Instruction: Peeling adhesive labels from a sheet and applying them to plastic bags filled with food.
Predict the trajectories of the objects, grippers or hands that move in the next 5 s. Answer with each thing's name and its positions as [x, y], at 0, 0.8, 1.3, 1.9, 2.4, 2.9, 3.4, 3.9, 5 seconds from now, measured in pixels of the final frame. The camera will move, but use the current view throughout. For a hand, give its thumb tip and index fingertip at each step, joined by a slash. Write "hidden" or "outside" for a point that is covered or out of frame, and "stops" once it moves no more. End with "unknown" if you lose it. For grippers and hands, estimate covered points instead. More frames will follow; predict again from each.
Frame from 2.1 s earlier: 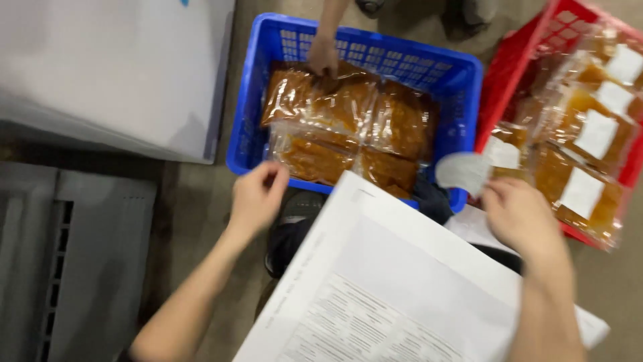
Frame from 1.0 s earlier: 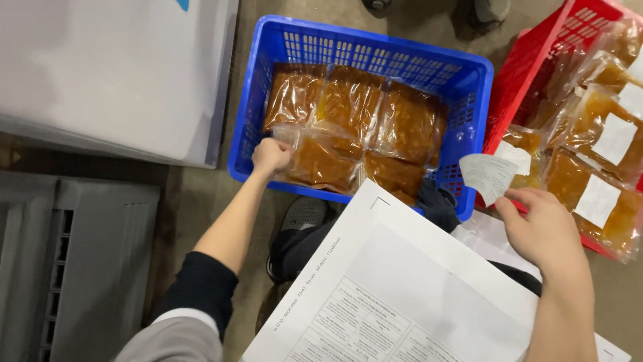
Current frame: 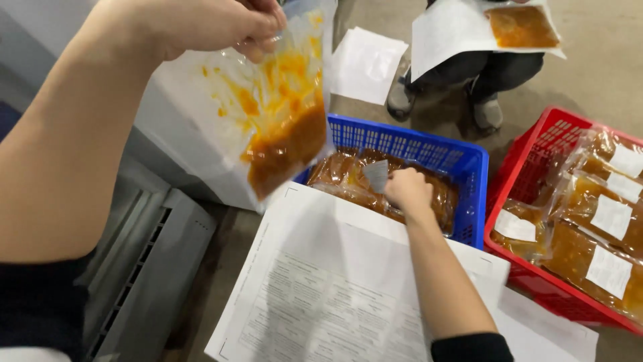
clear bag of orange-brown food: [273, 113] [305, 313] [340, 228] [327, 225] [334, 248] [330, 243] stops
white printed adhesive label: [377, 176] [427, 171] [436, 201] [451, 175] [423, 192] [354, 267] [332, 254] [333, 244] [329, 246]
left hand: [264, 30]/[279, 30] [302, 256]/[316, 273] [337, 262]/[341, 217] [361, 293]/[362, 287] [371, 328]/[366, 333] [370, 321]/[328, 265] [304, 251]/[308, 247] [306, 236]/[303, 227] [326, 281]/[313, 229]
right hand: [392, 182]/[390, 185] [437, 187]/[439, 175] [444, 211]/[448, 197] [463, 179]/[463, 169] [440, 184]/[442, 187] [360, 248]/[387, 279] [363, 255]/[368, 262] [361, 243]/[366, 254] [322, 280]/[336, 241]

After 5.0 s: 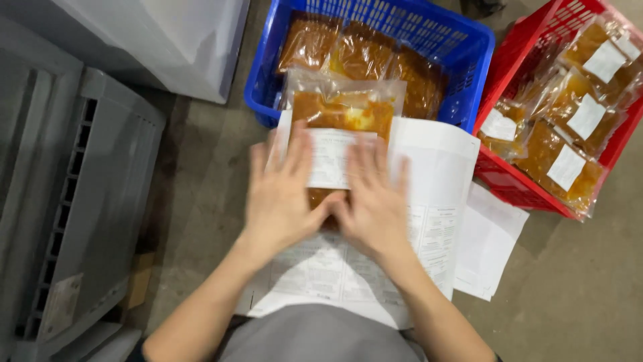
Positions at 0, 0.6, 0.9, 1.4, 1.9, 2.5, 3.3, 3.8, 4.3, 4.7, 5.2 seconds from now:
large white sheet of printed labels: [362, 221] [362, 221] [362, 221] [362, 221] [362, 221] [362, 221] [372, 195] [371, 188] [369, 181] [367, 176] [406, 133]
clear bag of orange-brown food: [340, 156] [340, 156] [340, 156] [340, 156] [340, 156] [356, 180] outside [599, 156] [577, 156] stops
white printed adhesive label: [334, 158] [335, 152] [334, 153] [335, 163] [336, 154] [350, 176] [642, 191] [593, 155] [575, 153] stops
left hand: [328, 197]/[313, 137] [334, 180]/[326, 135] [325, 178]/[321, 136] [318, 173]/[300, 124] [290, 153]/[266, 121] [305, 109]/[302, 117] [326, 191]/[317, 151] unknown
right hand: [328, 199]/[343, 152] [331, 186]/[345, 136] [331, 189]/[343, 138] [329, 193]/[360, 131] [357, 172]/[381, 125] [358, 90]/[355, 76] outside outside [531, 160]/[532, 158] [481, 171]/[455, 166] [478, 210]/[479, 190]

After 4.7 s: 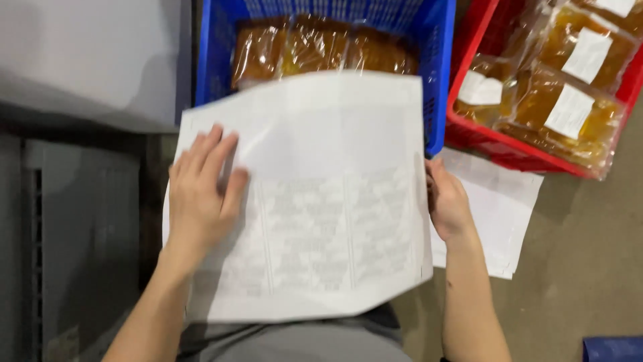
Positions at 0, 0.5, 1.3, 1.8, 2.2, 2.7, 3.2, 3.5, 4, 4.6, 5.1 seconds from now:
large white sheet of printed labels: [301, 196] [314, 151] [335, 180] [341, 187] [341, 188] [343, 188] [345, 187] [346, 186] [344, 175] [294, 209] [288, 205]
white printed adhesive label: hidden [334, 211] [334, 211] [334, 211] [334, 211] [334, 211] [331, 209] [330, 208] [331, 200] [214, 195] [399, 159]
left hand: [241, 176]/[232, 142] [366, 242]/[359, 209] [324, 255]/[327, 234] [317, 255]/[324, 244] [311, 262]/[320, 247] [313, 264]/[319, 255] [306, 253]/[318, 256] [307, 259]/[318, 252] [297, 215]/[292, 229] [184, 217]/[218, 218] [339, 227]/[342, 205]
right hand: [437, 161]/[414, 158] [412, 221]/[419, 192] [346, 252]/[354, 217] [339, 251]/[336, 230] [341, 256]/[337, 239] [339, 264]/[334, 239] [339, 262]/[342, 228] [339, 262]/[338, 231] [349, 256]/[349, 222] [421, 235]/[441, 184] [416, 183]/[421, 170]

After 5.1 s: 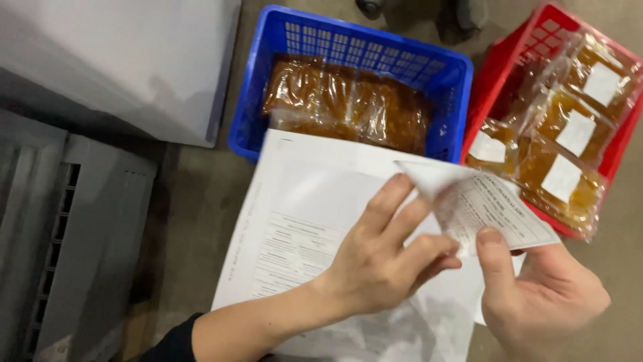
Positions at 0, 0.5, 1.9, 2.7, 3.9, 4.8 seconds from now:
clear bag of orange-brown food: [316, 129] [306, 141] hidden [325, 311] [340, 230] [325, 198]
white printed adhesive label: [480, 206] [453, 126] [447, 44] [537, 123] [497, 172] [473, 167]
left hand: [454, 258]/[444, 239] [276, 114]/[277, 116] unknown
right hand: [491, 228]/[493, 217] [457, 144]/[469, 144] [484, 74]/[448, 50] [515, 163]/[540, 130] [481, 221]/[507, 178] [451, 236]/[493, 172]

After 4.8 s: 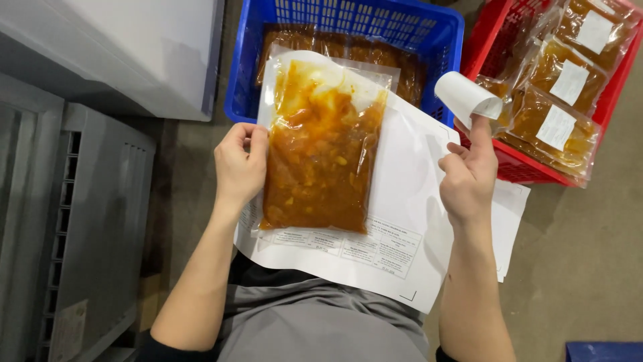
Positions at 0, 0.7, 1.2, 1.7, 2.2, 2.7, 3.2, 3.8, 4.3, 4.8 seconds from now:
white printed adhesive label: [467, 98] [357, 189] [339, 206] [330, 155] [327, 150] [328, 151] [330, 146] [329, 149] stops
left hand: [260, 129]/[266, 137] [361, 225]/[333, 214] [308, 214]/[299, 199] [297, 146]/[294, 148] [294, 137]/[293, 139] [297, 137]/[294, 140] [316, 164]/[312, 129] [309, 154]/[288, 111] [309, 153]/[297, 110] [296, 158]/[286, 117]
right hand: [448, 167]/[486, 97] [395, 259]/[362, 205] [369, 230]/[360, 209] [360, 142]/[372, 164] [357, 140]/[370, 157] [355, 141]/[371, 156] [352, 164]/[373, 128] [335, 164]/[361, 122] [339, 162]/[352, 120] [329, 196]/[348, 151]

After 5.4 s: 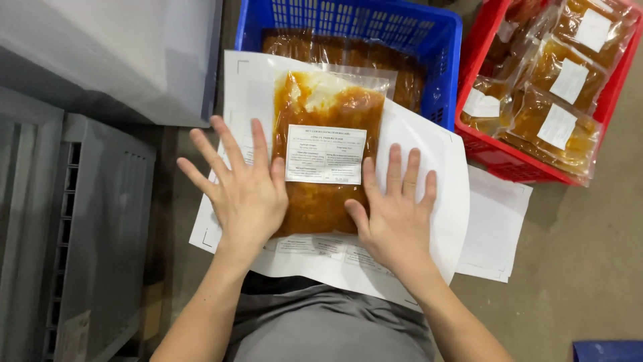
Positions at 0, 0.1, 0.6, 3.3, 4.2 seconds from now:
large white sheet of printed labels: [332, 179] [332, 179] [332, 179] hidden [325, 150]
white printed adhesive label: [325, 155] [326, 159] [563, 110] stops
dark cloth: hidden hidden hidden [427, 145] [449, 136]
left hand: [293, 160]/[268, 116] [307, 163]/[270, 117] [250, 148]/[226, 109] unknown
right hand: [339, 202]/[356, 158] [330, 204]/[347, 158] [348, 156]/[373, 115] [537, 144]/[563, 146] [474, 130]/[471, 136]

